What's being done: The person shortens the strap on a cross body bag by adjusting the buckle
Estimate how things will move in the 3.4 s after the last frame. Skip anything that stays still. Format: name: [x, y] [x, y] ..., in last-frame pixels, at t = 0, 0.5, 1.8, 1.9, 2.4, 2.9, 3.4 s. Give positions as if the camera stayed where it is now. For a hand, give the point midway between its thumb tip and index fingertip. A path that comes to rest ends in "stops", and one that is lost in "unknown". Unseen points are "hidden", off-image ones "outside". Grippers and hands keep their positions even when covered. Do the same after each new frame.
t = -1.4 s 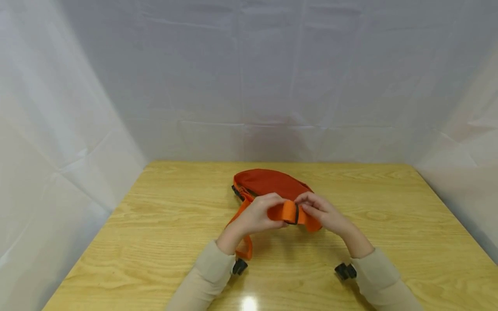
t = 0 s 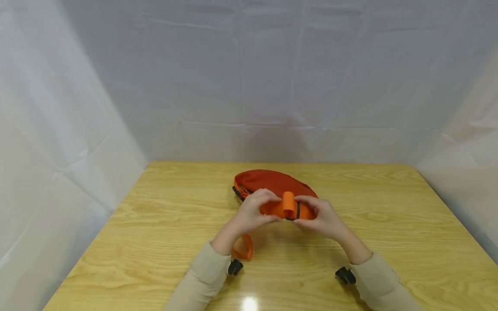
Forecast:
left hand: [274, 209] [269, 206] [252, 199] [248, 198] [230, 198] [229, 199] unknown
right hand: [286, 209] [286, 207] [289, 207] [288, 208] [292, 210] [294, 216] unknown

